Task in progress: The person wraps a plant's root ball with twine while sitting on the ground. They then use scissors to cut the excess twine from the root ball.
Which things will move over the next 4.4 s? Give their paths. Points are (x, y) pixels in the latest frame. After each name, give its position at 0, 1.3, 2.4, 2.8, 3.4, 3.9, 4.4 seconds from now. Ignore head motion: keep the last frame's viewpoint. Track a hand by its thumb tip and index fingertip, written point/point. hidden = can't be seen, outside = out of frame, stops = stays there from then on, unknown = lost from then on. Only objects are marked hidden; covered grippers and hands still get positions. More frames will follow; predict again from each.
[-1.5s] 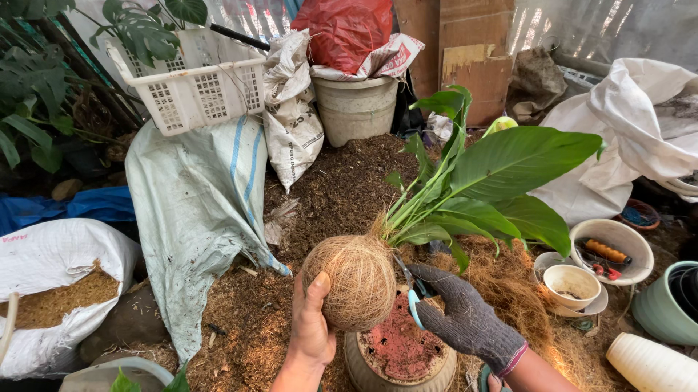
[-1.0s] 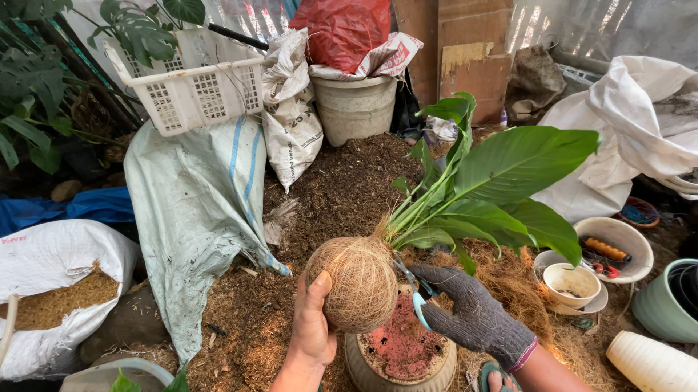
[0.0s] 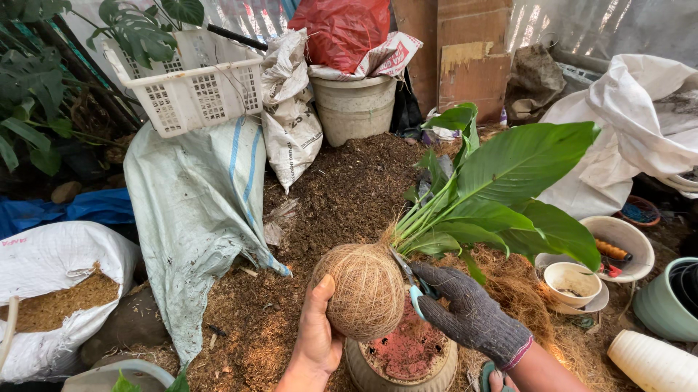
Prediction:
left hand: (327, 281)/(342, 262) (329, 283)/(336, 264) (337, 289)/(326, 265) (338, 287)/(320, 266) (337, 287)/(320, 266) (331, 284)/(325, 262) (339, 289)/(317, 265)

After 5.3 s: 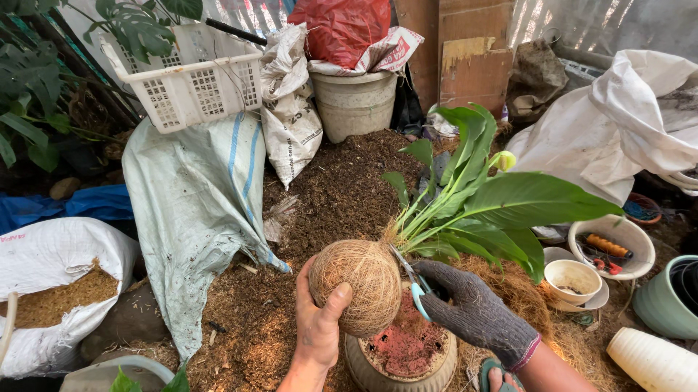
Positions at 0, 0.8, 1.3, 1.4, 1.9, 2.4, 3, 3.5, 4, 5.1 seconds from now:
leafy plant with twine-wrapped root ball: (357, 284) (354, 283) (352, 282) (354, 284) (359, 286) (360, 287) (360, 287) (344, 276) (354, 281) (356, 284)
scissors with light blue handles: (414, 281) (415, 285) (413, 283) (413, 283) (416, 283) (415, 279) (417, 279) (434, 278) (422, 281) (420, 283)
left hand: (346, 289)/(320, 257) (337, 285)/(316, 257) (332, 284)/(318, 258) (334, 285)/(319, 258) (346, 291)/(322, 259) (352, 293)/(321, 260) (351, 291)/(322, 259) (322, 280)/(318, 251) (312, 268)/(330, 254) (315, 271)/(332, 262)
right hand: (418, 296)/(411, 263) (417, 297)/(411, 272) (418, 296)/(409, 273) (415, 296)/(409, 270) (415, 296)/(410, 271) (415, 292)/(410, 272) (422, 292)/(412, 275) (442, 289)/(426, 278) (430, 291)/(414, 279) (422, 295)/(413, 271)

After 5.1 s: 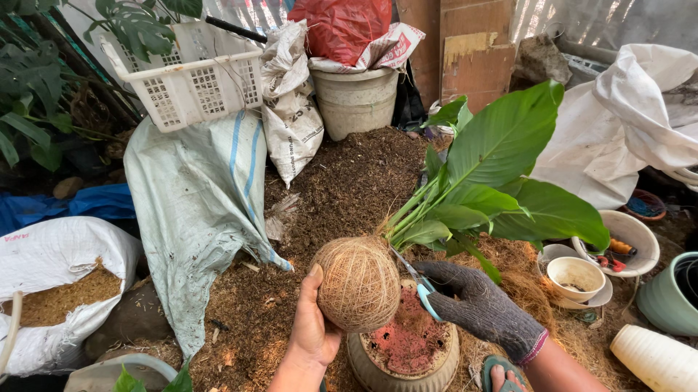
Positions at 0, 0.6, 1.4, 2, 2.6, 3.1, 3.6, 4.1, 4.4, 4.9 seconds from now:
scissors with light blue handles: (420, 282) (418, 281) (427, 280) (420, 276) (417, 281) (435, 274) (432, 281) (424, 287) (424, 287) (446, 274)
left hand: (315, 271)/(332, 261) (317, 273)/(335, 261) (343, 289)/(308, 254) (354, 293)/(311, 255) (364, 298)/(311, 255) (363, 300)/(311, 253) (368, 306)/(313, 252) (367, 307)/(315, 251) (366, 310)/(313, 253) (353, 301)/(302, 252)
right hand: (423, 294)/(413, 270) (422, 296)/(416, 267) (436, 291)/(418, 278) (426, 291)/(422, 254) (420, 296)/(410, 267) (444, 280)/(421, 276) (443, 284)/(421, 287) (429, 297)/(418, 279) (428, 296)/(416, 277) (443, 282)/(425, 271)

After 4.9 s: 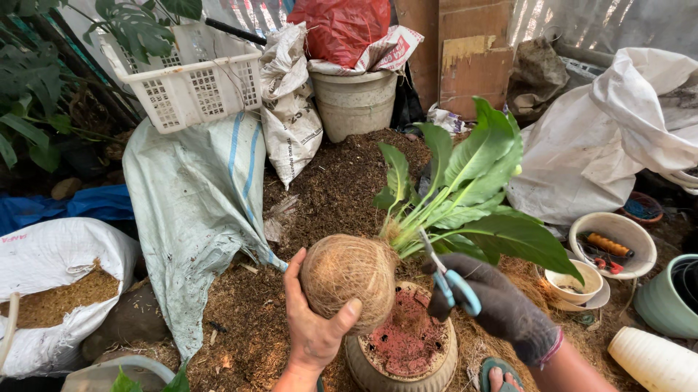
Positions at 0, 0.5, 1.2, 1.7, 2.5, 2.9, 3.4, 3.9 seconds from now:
leafy plant with twine-wrapped root ball: (348, 281) (347, 279) (356, 284) (356, 284) (352, 282) (361, 279) (399, 305) (399, 300)
scissors with light blue handles: (445, 275) (441, 284) (444, 287) (438, 288) (430, 290) (432, 276) (456, 266) (452, 265)
left hand: (353, 302)/(302, 253) (354, 311)/(305, 250) (370, 321)/(315, 254) (371, 319)/(314, 253) (366, 314)/(308, 253) (383, 319)/(304, 270) (343, 292)/(355, 281) (347, 303)/(372, 281)
right hand: (443, 284)/(425, 273) (456, 289)/(428, 290) (453, 295)/(432, 291) (446, 299)/(428, 289) (436, 302)/(421, 284) (435, 275)/(406, 263) (460, 255)/(424, 252) (456, 256)/(430, 251)

